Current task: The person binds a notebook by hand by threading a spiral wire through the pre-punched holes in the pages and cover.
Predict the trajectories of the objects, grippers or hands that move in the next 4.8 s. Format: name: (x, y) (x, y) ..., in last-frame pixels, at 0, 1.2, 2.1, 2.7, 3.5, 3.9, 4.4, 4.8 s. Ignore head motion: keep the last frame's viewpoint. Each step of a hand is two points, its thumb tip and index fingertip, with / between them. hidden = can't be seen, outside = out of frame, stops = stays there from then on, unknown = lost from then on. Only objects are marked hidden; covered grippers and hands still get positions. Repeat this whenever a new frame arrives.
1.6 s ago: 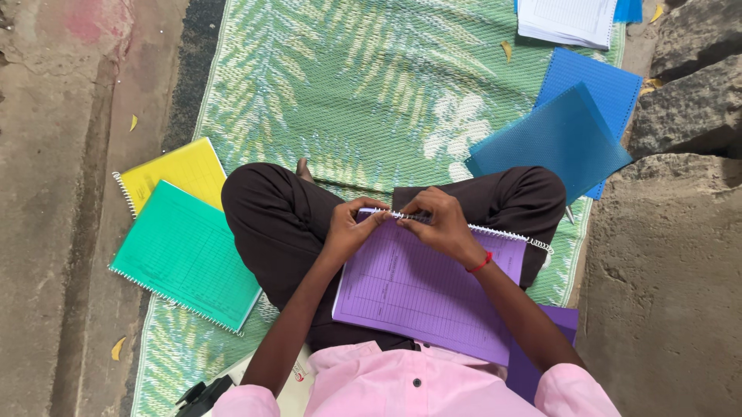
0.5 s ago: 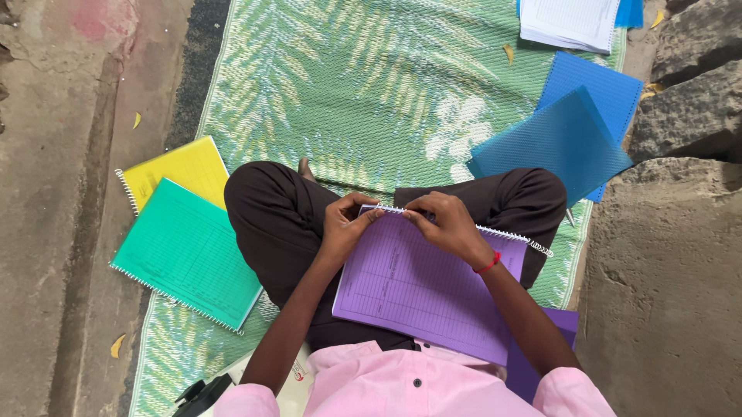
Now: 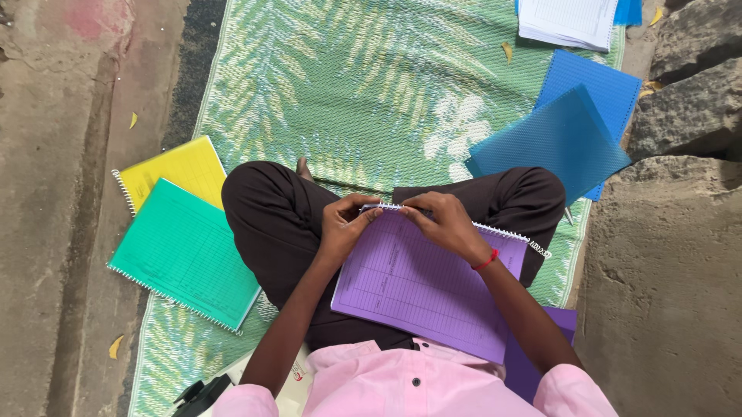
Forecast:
left hand: (380, 212)/(379, 199) (392, 218)/(388, 184) (390, 220)/(380, 201) (389, 215)/(385, 200) (385, 214)/(382, 203) (388, 212)/(383, 191) (390, 210)/(387, 192) (387, 203)/(383, 202)

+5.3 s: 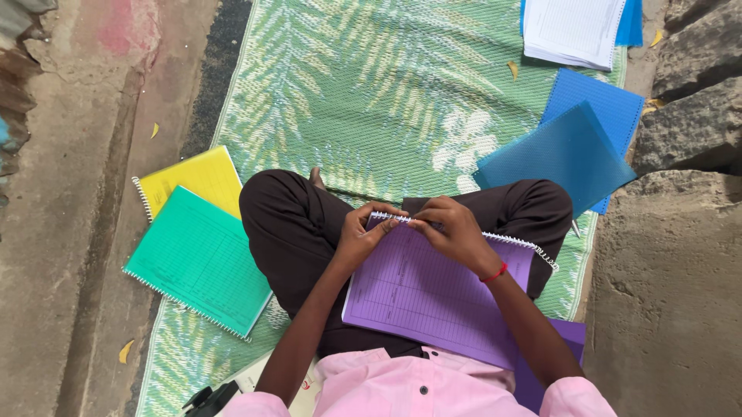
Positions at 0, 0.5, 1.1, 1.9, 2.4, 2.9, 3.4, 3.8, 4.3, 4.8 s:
white spiral binding coil: (483, 234) (482, 233) (480, 232) (492, 236) (490, 234) (493, 236) (497, 236) (482, 232) (497, 237) (505, 237)
left hand: (398, 222)/(397, 212) (394, 220)/(390, 204) (395, 222)/(391, 215) (389, 217)/(388, 210) (384, 211)/(381, 208) (384, 210)/(383, 206) (392, 219)/(391, 205) (395, 219)/(397, 211) stops
right hand: (412, 226)/(416, 219) (410, 228)/(416, 219) (407, 230)/(418, 219) (415, 225)/(415, 217) (414, 223)/(422, 217) (415, 225)/(421, 218) (415, 225)/(415, 213) (408, 228)/(418, 219) (419, 227)/(421, 221) (425, 235)/(430, 215)

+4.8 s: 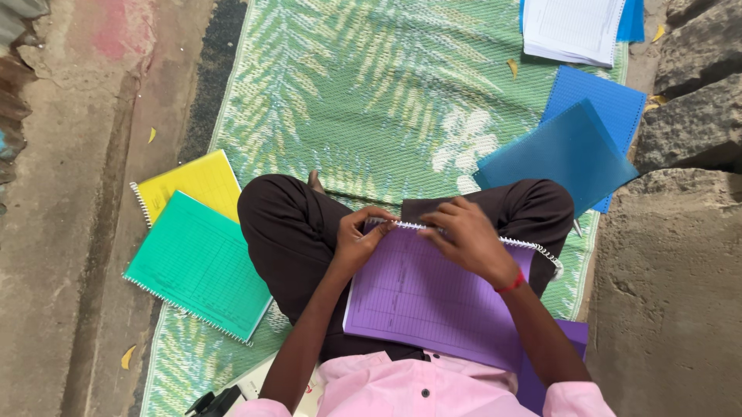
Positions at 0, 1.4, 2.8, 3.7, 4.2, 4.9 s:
purple notebook: (437, 294) (434, 294) (393, 289) (388, 283) (376, 290) (391, 286)
white spiral binding coil: (501, 240) (451, 231) (429, 229) (474, 246) (473, 253) (483, 247)
left hand: (394, 225)/(394, 219) (394, 229)/(390, 204) (364, 227)/(348, 222) (459, 242)/(462, 239) (467, 255)/(464, 249) (481, 248)/(478, 242)
right hand: (420, 240)/(425, 220) (469, 243)/(474, 226) (484, 243)/(486, 239) (502, 255)/(505, 246) (492, 255)/(494, 249) (497, 249)/(497, 245)

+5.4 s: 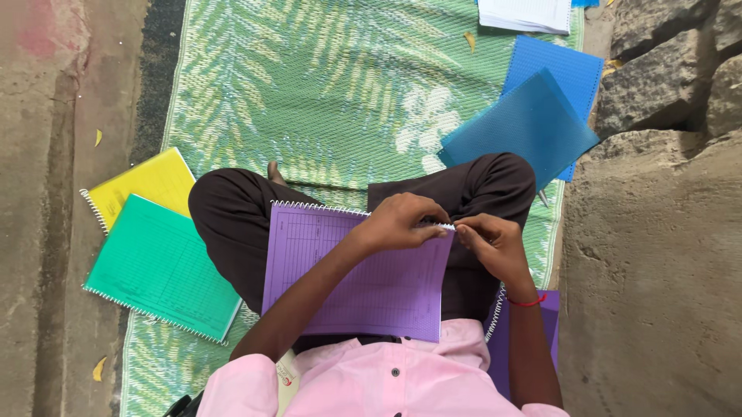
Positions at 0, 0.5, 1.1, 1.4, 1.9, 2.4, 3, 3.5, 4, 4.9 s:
purple notebook: (355, 273) (356, 272) (355, 272) (356, 269) (364, 268) (369, 267) (364, 270) (368, 269) (365, 272) (364, 274)
white spiral binding coil: (444, 226) (445, 224) (427, 218) (425, 215) (401, 212) (393, 212) (386, 214) stops
left hand: (441, 233)/(445, 223) (439, 231)/(444, 217) (407, 220)/(412, 212) (410, 224)/(405, 214) (379, 216)/(381, 206) (349, 212)/(360, 203) (356, 214)/(362, 209) (340, 215)/(343, 200) (319, 207)/(314, 203) (313, 215)/(307, 178)
right hand: (461, 229)/(458, 224) (461, 231)/(459, 227) (450, 221)/(453, 219) (447, 225)/(454, 222) (415, 224)/(423, 214) (416, 224)/(422, 213) (400, 221)/(405, 216) (399, 219)/(398, 211) (394, 217)/(397, 203) (399, 219)/(399, 210)

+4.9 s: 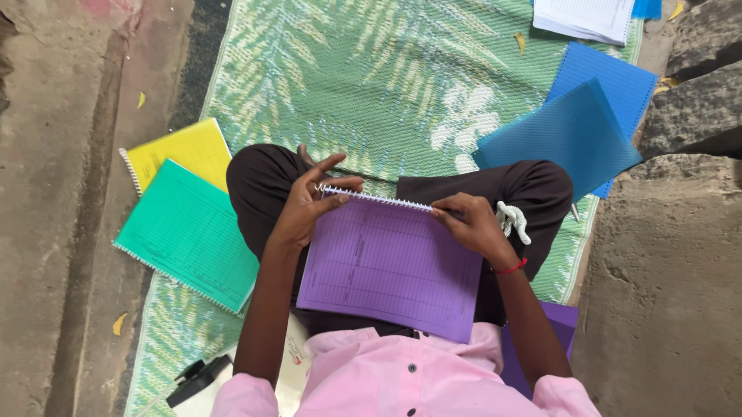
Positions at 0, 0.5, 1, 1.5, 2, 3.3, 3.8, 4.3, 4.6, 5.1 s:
white spiral binding coil: (415, 205) (454, 210) (491, 215) (501, 221) (471, 214) (478, 214) (478, 215) (469, 220) (465, 216) (479, 227)
left hand: (349, 201)/(346, 163) (351, 197)/(343, 168) (354, 193)/(342, 168) (353, 191)/(341, 166) (355, 197)/(343, 171) (355, 196)/(336, 162) (354, 197)/(336, 164) (354, 201)/(354, 194) (407, 208)/(396, 201) (475, 234)/(479, 224)
right hand: (432, 214)/(433, 205) (518, 221)/(539, 215) (630, 267)/(632, 278) (670, 308)/(680, 306) (589, 298)/(619, 275) (538, 265)/(549, 251) (569, 296)/(582, 281) (509, 241)/(515, 227) (503, 239)/(505, 231) (506, 241)/(508, 233)

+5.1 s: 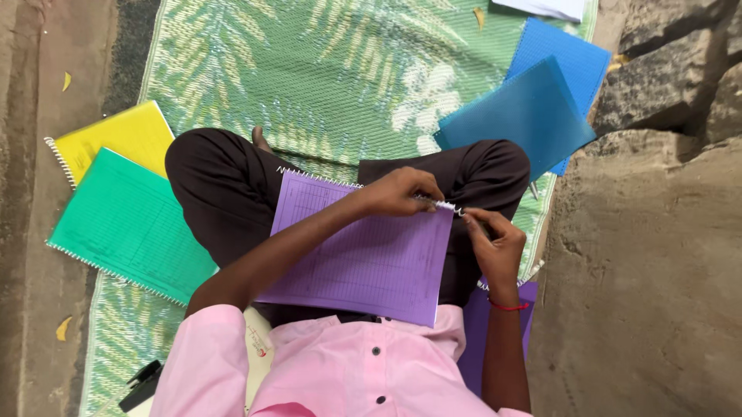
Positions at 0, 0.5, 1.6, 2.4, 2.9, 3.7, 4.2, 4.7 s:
white spiral binding coil: (442, 205) (450, 205) (451, 209) (447, 207) (456, 208) (465, 213) stops
left hand: (437, 212)/(442, 202) (447, 209)/(452, 200) (448, 221)/(456, 205) (436, 211)/(436, 202) (453, 217)/(456, 205) (461, 218)/(466, 210) stops

